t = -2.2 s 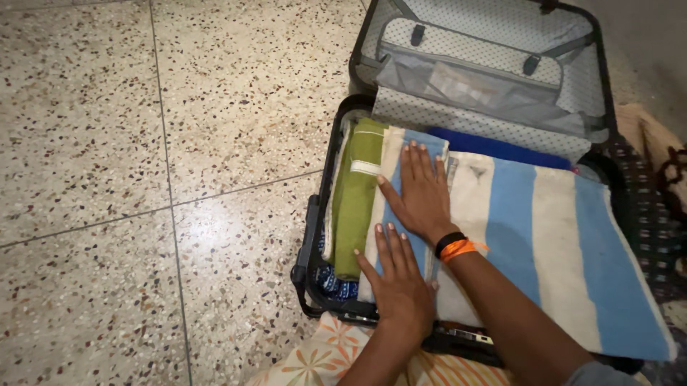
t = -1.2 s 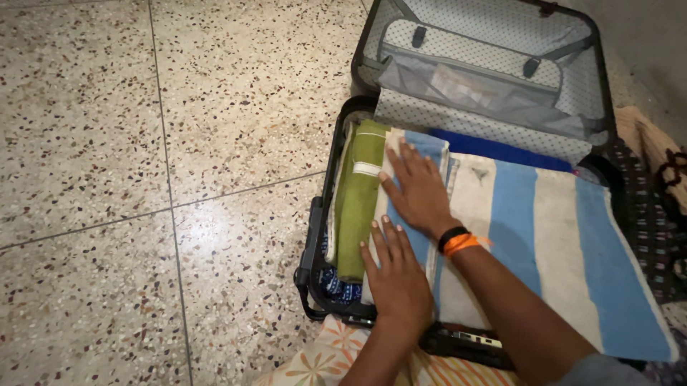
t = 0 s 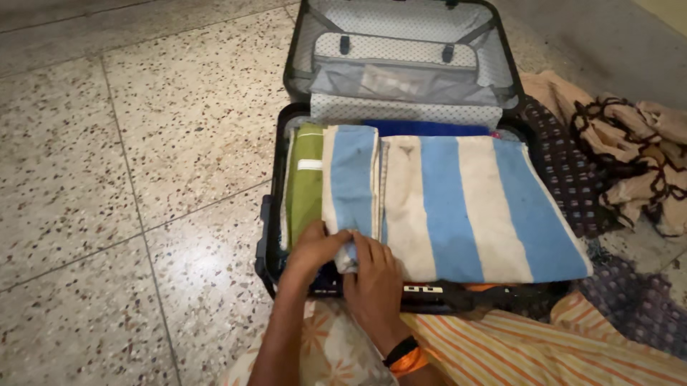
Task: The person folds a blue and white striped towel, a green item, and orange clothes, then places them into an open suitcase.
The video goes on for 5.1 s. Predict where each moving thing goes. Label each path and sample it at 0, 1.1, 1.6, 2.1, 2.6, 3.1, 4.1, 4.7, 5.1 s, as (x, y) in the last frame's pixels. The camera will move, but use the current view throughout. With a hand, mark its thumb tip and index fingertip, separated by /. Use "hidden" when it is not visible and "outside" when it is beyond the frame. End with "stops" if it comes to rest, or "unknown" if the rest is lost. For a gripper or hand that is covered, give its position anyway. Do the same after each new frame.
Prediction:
blue and white striped towel: (445, 206) (475, 201) (485, 204) (489, 204) (468, 203) (466, 203) (441, 196) (452, 198) (462, 193)
left hand: (348, 229)/(337, 231) (385, 139)/(354, 120) (444, 145)/(422, 128) (415, 165)/(403, 173) (397, 181)/(364, 167) (405, 265)/(403, 227) (414, 261)/(405, 230) (388, 236)/(363, 226) (395, 234)/(380, 233)
right hand: (351, 271)/(357, 231) (392, 258)/(405, 240) (428, 264)/(449, 243) (423, 256)/(453, 219) (410, 254)/(429, 223) (404, 237)/(403, 209) (370, 143)/(378, 116) (420, 288)/(426, 235) (408, 285)/(414, 243)

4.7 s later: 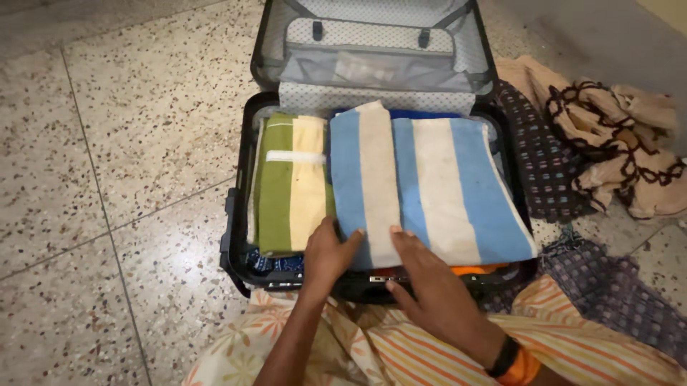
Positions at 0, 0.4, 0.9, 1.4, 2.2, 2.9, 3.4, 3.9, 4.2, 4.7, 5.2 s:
blue and white striped towel: (424, 191) (434, 185) (424, 190) (421, 191) (374, 192) (368, 186) (364, 185) (357, 187) (356, 190) (357, 188) (359, 195)
left hand: (362, 232)/(337, 222) (369, 229)/(354, 228) (397, 244)/(384, 213) (400, 253)/(390, 222) (379, 277)/(378, 254) (321, 232)/(321, 215) (344, 205)/(343, 199) (336, 215)/(316, 188) (379, 237)/(366, 204) (380, 242)/(361, 212) (383, 244)/(366, 207)
right hand: (391, 285)/(396, 231) (380, 282)/(386, 239) (486, 235)/(495, 218) (508, 234)/(521, 244) (358, 283)/(346, 243) (406, 268)/(388, 231) (382, 270)/(380, 231) (368, 274)/(369, 238) (386, 261)/(382, 240) (351, 207)/(338, 183) (354, 135)/(355, 107)

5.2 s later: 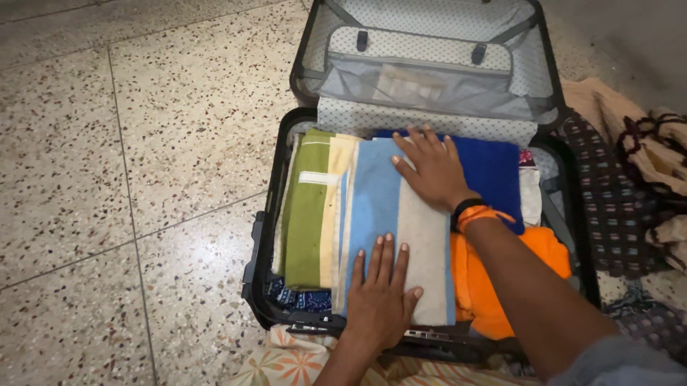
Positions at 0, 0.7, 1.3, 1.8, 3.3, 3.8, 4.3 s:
blue and white striped towel: (395, 231) (398, 223) (417, 271) (400, 252) (480, 296) (447, 245) (408, 269)
left hand: (418, 289)/(401, 245) (399, 251)/(370, 225) (392, 259)/(399, 237) (371, 250)/(387, 237) (385, 308)/(389, 236) (335, 254)/(327, 245) (349, 321)/(344, 274)
right hand: (395, 164)/(397, 134) (410, 242)/(412, 218) (457, 300)/(484, 259) (421, 351)/(428, 299) (589, 281)/(564, 271) (539, 277)/(558, 240) (498, 312)/(497, 284)

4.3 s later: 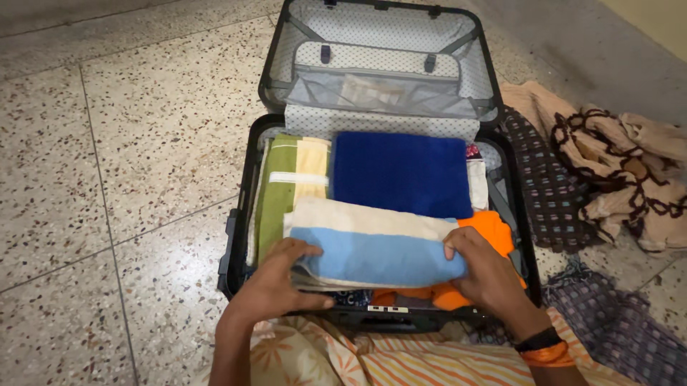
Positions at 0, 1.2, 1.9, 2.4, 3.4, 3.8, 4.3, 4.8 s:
blue and white striped towel: (374, 247) (338, 256) (334, 256) (334, 258) (335, 256) (334, 256) (342, 259) (335, 261)
left hand: (322, 296)/(316, 255) (283, 270)/(252, 253) (331, 238)/(297, 205) (329, 243)/(295, 208) (277, 279)/(289, 213) (319, 224)/(310, 205) (322, 234)/(312, 212) (326, 250)/(310, 211)
right hand: (454, 279)/(451, 253) (396, 293)/(409, 241) (391, 298)/(399, 243) (393, 300)/(395, 245) (400, 308)/(394, 247) (401, 307)/(392, 244) (386, 282)/(394, 236) (324, 292)/(335, 229)

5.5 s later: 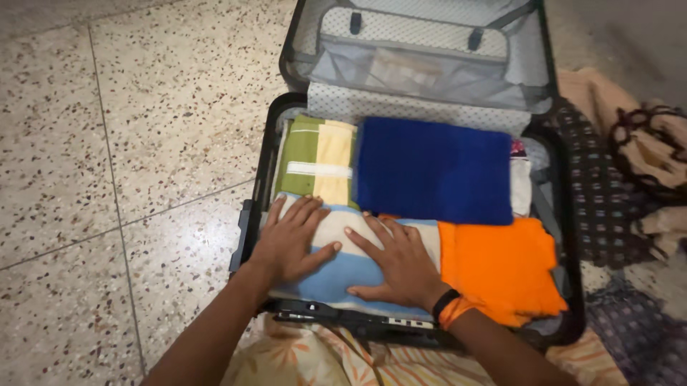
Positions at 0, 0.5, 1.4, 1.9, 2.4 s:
blue and white striped towel: (349, 259) (354, 259) (365, 262) (353, 259) (353, 259)
left hand: (338, 247)/(326, 207) (342, 252)/(327, 209) (326, 252)/(308, 210) (400, 290)/(391, 249) (407, 279)/(392, 246)
right hand: (351, 291)/(349, 228) (369, 306)/(356, 246) (443, 319)/(423, 261) (488, 365)/(474, 316) (472, 375)/(461, 319)

